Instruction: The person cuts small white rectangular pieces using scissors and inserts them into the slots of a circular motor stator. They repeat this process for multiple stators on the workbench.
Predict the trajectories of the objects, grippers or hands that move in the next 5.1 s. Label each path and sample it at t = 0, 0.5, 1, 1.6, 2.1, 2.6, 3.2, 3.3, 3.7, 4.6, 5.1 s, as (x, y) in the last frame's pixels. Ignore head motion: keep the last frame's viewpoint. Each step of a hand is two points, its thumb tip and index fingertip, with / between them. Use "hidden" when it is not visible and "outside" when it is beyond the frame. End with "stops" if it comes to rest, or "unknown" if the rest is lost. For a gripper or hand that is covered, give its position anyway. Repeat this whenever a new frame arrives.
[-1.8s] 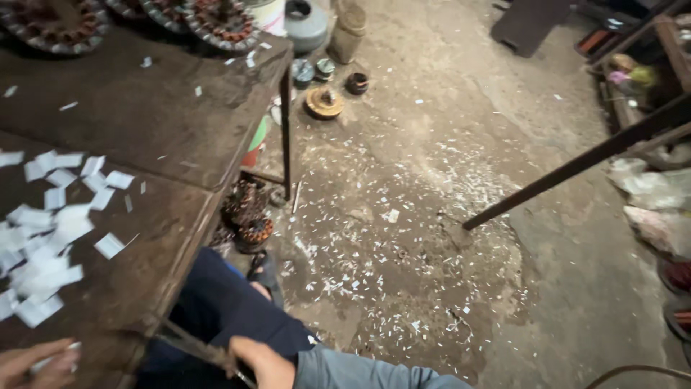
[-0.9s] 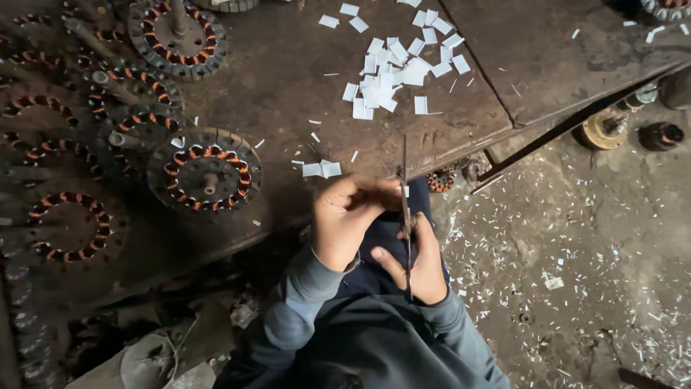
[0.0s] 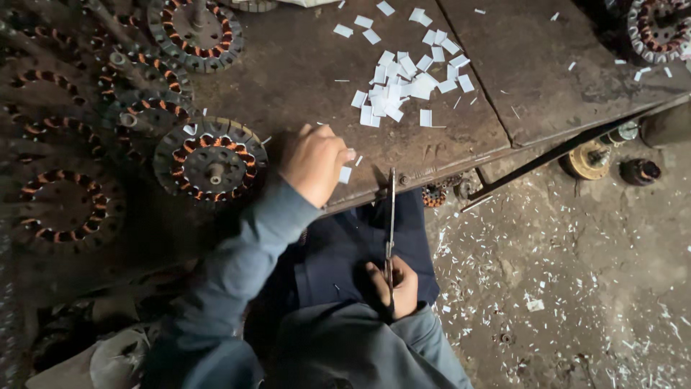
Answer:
large metal scissors: (390, 249) (390, 248) (392, 247) (399, 248) (396, 230) (396, 230) (387, 242) (386, 243) (400, 250) (397, 238) (395, 244)
small white paper piece: (370, 175) (354, 156) (341, 141) stops
small white paper piece: (369, 117) (360, 116) (354, 115) (361, 151) (368, 189) (364, 185) hidden hidden hidden (316, 161) (316, 161)
small white paper piece: (358, 98) (358, 98) (358, 98) (358, 98) (358, 98) (358, 98) (358, 98) (360, 104) (366, 128) (385, 199) (351, 171)
left hand: (353, 151)/(346, 154) (370, 123)/(374, 105) (350, 114)/(352, 106) (385, 176)/(384, 171) (373, 199)/(376, 186) (369, 199)/(370, 191) (340, 118)/(344, 119) (351, 102)/(353, 101) (372, 182)/(375, 168) (373, 209)/(378, 196) (328, 146)/(331, 135)
right hand: (370, 267)/(384, 280) (371, 268)/(385, 281) (373, 268)/(384, 279) (373, 266)/(383, 266) (368, 250)/(388, 246) (378, 249)/(390, 256) (372, 263)/(384, 275) (372, 264)/(385, 276) (375, 264)/(385, 270) (375, 254)/(387, 255) (375, 263)/(387, 276)

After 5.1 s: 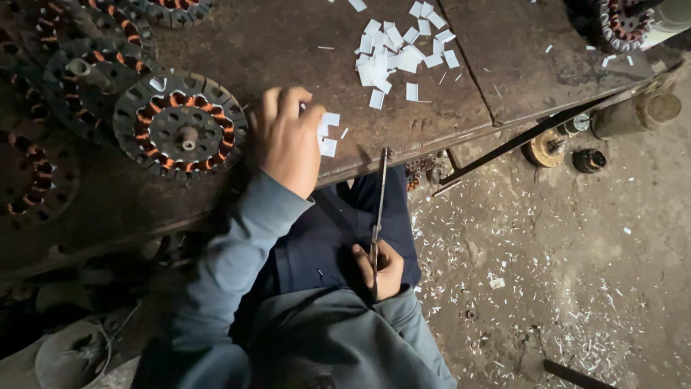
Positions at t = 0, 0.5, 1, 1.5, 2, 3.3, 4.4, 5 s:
small white paper piece: (343, 155) (303, 114) stops
small white paper piece: (377, 99) (375, 141) (372, 190) (369, 196) hidden (286, 121) stops
small white paper piece: hidden hidden hidden hidden hidden (361, 186) (271, 97) (271, 97)
left hand: (319, 127)/(323, 114) (377, 160)/(383, 134) (362, 200)/(370, 185) (363, 207)/(368, 193) (328, 130)/(331, 115) (359, 193)/(365, 178) (334, 129)/(330, 113) (371, 148)/(368, 144)
right hand: (355, 250)/(366, 264) (362, 249)/(367, 259) (350, 256)/(364, 230) (359, 252)/(367, 241) (357, 252)/(362, 259) (351, 255)/(364, 240) (358, 252)/(364, 259) (359, 249)/(367, 258)

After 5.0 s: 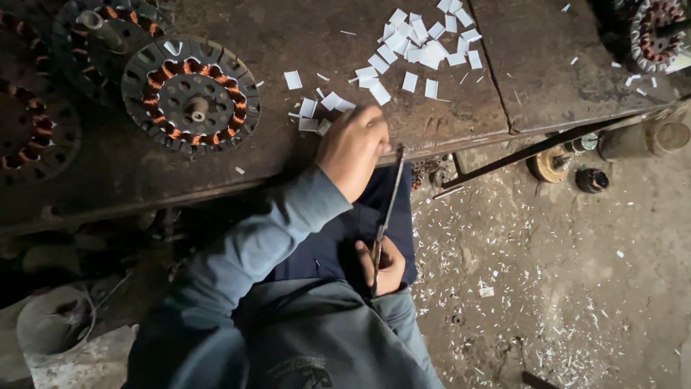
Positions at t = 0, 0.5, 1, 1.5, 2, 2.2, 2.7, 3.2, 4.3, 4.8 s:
small white paper piece: hidden (397, 156) (390, 179) (385, 178) (355, 148) hidden hidden hidden (317, 124) (317, 124)
small white paper piece: hidden hidden hidden hidden hidden hidden hidden (393, 123) (382, 165) (383, 174)
left hand: (384, 145)/(382, 142) (394, 159)/(391, 153) (378, 183)/(386, 173) (387, 183)/(386, 174) (348, 149)/(353, 142) (322, 120)/(331, 107) (359, 72)/(362, 66) (393, 116)/(398, 111) (379, 175)/(384, 164) (379, 182)/(383, 172)
right hand: (359, 246)/(366, 256) (363, 243)/(370, 234) (361, 240)/(377, 231) (357, 245)/(368, 252) (355, 246)/(367, 243) (357, 249)/(364, 253) (361, 244)/(365, 256) (359, 246)/(369, 239) (357, 235)/(370, 235) (372, 244)/(375, 241)

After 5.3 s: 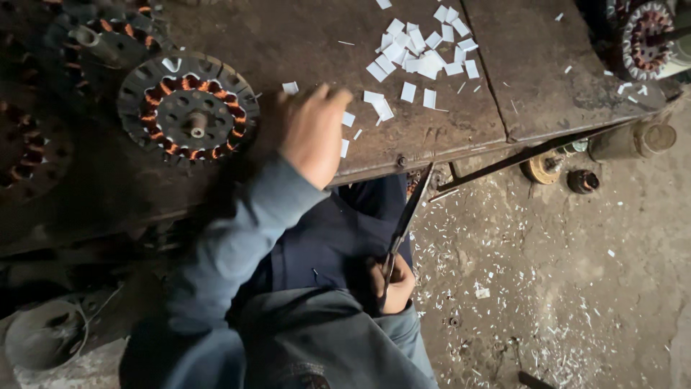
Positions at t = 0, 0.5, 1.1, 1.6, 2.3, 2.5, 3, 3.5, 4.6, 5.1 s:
large metal scissors: (396, 240) (397, 238) (385, 233) (373, 223) (371, 225) (372, 232) (370, 230) (368, 244) (332, 260) (332, 260)
small white paper piece: hidden hidden (369, 172) (361, 172) (346, 183) (344, 187) (359, 194) (337, 188) hidden hidden
left hand: (338, 114)/(344, 108) (380, 77)/(376, 83) (381, 182)/(377, 157) (349, 182)/(355, 163) (347, 195)/(348, 183) (346, 197)/(347, 186) (342, 206)/(346, 187) (332, 196)/(329, 181) outside (451, 323)/(463, 324)
right hand: (372, 261)/(377, 263) (373, 256)/(378, 268) (359, 249)/(372, 239) (349, 247)/(370, 247) (357, 245)/(373, 255) (348, 256)/(368, 254) (343, 254)/(366, 241) (360, 265)/(373, 270) (361, 294)/(363, 280) (385, 311)/(386, 290)

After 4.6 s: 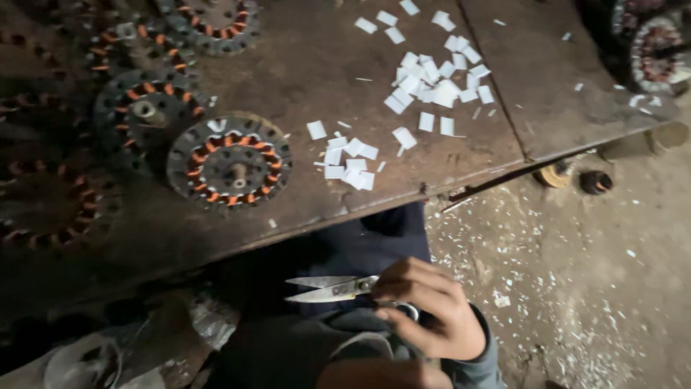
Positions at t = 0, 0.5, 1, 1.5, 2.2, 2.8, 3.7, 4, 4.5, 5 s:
copper-wound stator with shaft: (231, 166) (231, 166) (231, 166) (231, 166) (204, 113) (246, 170) (256, 189) (266, 208) (258, 159) (267, 159)
small white paper piece: hidden hidden (411, 281) (344, 224) (208, 108) hidden hidden hidden hidden hidden
left hand: outside (475, 337)/(487, 338) (376, 273)/(376, 265) (360, 266)/(347, 269) (183, 125)/(126, 70) (236, 196)/(223, 162) (268, 195)/(253, 171) (279, 211)/(268, 181) (283, 169)/(282, 139) (297, 157)/(293, 145)
right hand: (381, 313)/(382, 299) (407, 329)/(407, 308) (475, 308)/(482, 298) (408, 271)/(408, 266) (220, 121)/(236, 115) (268, 179)/(280, 173) (295, 184)/(299, 163) (313, 195)/(320, 173) (342, 138)/(335, 112) (375, 175)/(362, 155)

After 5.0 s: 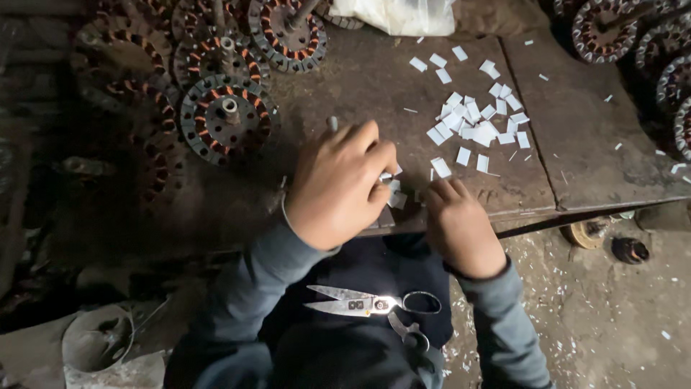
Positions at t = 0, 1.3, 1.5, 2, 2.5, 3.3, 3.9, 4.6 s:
copper-wound stator with shaft: (362, 178) (367, 191) (367, 191) (367, 191) (367, 191) (347, 181) (355, 202) (357, 174)
small white paper piece: hidden (392, 145) (383, 143) (380, 161) (380, 169) (379, 182) (381, 179) (383, 176)
left hand: (382, 182)/(383, 172) (388, 151)/(375, 152) (379, 151)/(365, 150) (375, 148)/(370, 139) (381, 141)/(380, 140) (370, 182)/(359, 154) (365, 207)/(360, 186) (364, 183)/(361, 158)
right hand: (429, 215)/(421, 194) (403, 151)/(404, 146) (396, 149)/(397, 146) (382, 176)/(396, 165) (376, 180)/(384, 177) (382, 190)/(389, 161) (378, 209)/(389, 187) (423, 190)/(421, 173)

